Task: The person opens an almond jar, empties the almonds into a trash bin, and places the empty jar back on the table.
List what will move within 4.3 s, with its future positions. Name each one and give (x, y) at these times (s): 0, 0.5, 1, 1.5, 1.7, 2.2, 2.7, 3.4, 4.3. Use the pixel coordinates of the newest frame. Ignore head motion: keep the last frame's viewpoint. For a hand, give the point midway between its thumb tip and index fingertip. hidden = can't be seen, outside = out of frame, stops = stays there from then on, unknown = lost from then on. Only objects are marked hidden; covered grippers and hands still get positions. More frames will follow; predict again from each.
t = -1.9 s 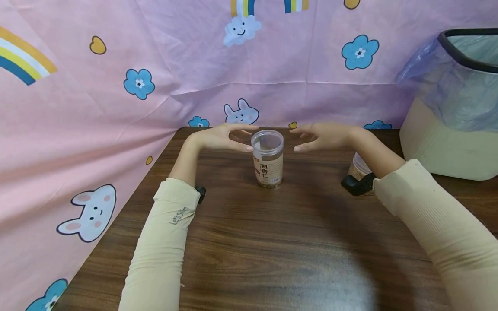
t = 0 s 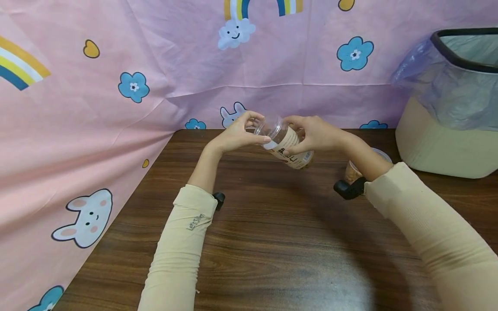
tall clear almond jar with label: (288, 145) (304, 142) (311, 139) (313, 138) (313, 138) (315, 137) (314, 140) (317, 141) (319, 143)
clear almond jar lid: (269, 130) (276, 133) (281, 132) (284, 130) (285, 131) (286, 130) (285, 132) (286, 134) (287, 136)
left hand: (259, 129) (270, 131) (276, 128) (278, 128) (278, 127) (281, 127) (277, 125) (276, 127) (281, 128)
right hand: (274, 138) (286, 137) (292, 135) (294, 133) (295, 134) (296, 133) (295, 135) (296, 135) (298, 138)

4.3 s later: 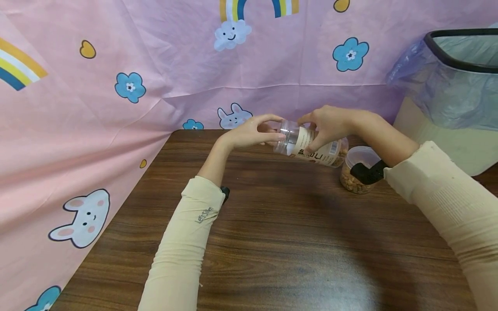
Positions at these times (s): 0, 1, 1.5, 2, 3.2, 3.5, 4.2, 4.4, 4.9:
clear almond jar lid: (282, 136) (283, 138) (284, 138) (284, 136) (268, 156) (265, 169) (258, 175) (256, 177) (255, 179)
left hand: (276, 129) (280, 134) (276, 132) (280, 136) (263, 151) (259, 165) (247, 172) (245, 175) (244, 178)

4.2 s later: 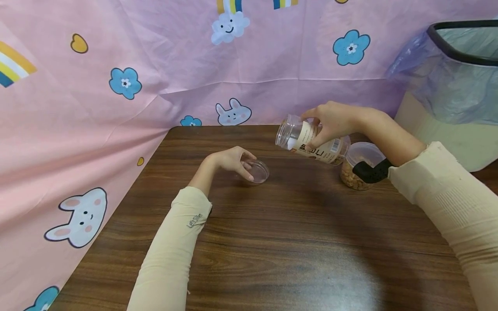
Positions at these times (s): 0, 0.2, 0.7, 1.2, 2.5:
tall clear almond jar with label: (314, 141) (313, 141) (314, 141) (314, 141) (362, 91)
left hand: (247, 169) (245, 172) (244, 175) (242, 176) (285, 130)
right hand: (294, 135) (294, 135) (295, 135) (297, 135) (343, 79)

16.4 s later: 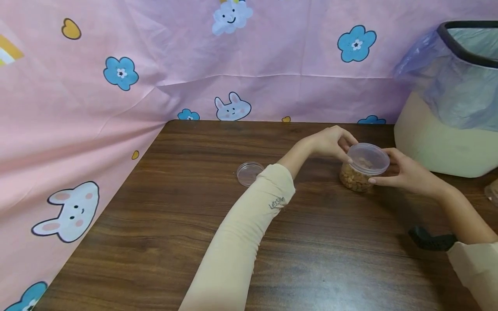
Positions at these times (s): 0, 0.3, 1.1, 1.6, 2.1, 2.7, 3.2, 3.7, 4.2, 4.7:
short clear jar of nuts: (363, 171) (361, 171) (355, 156) (350, 148) stops
translucent lid of short nut jar: (368, 158) (365, 158) (347, 144) (335, 142) stops
left hand: (348, 154) (345, 155) (340, 148) (329, 141) (329, 136) (327, 136) (330, 136) (329, 136) (323, 135) (327, 139)
right hand: (365, 165) (364, 166) (344, 149) (335, 147) (335, 144) stops

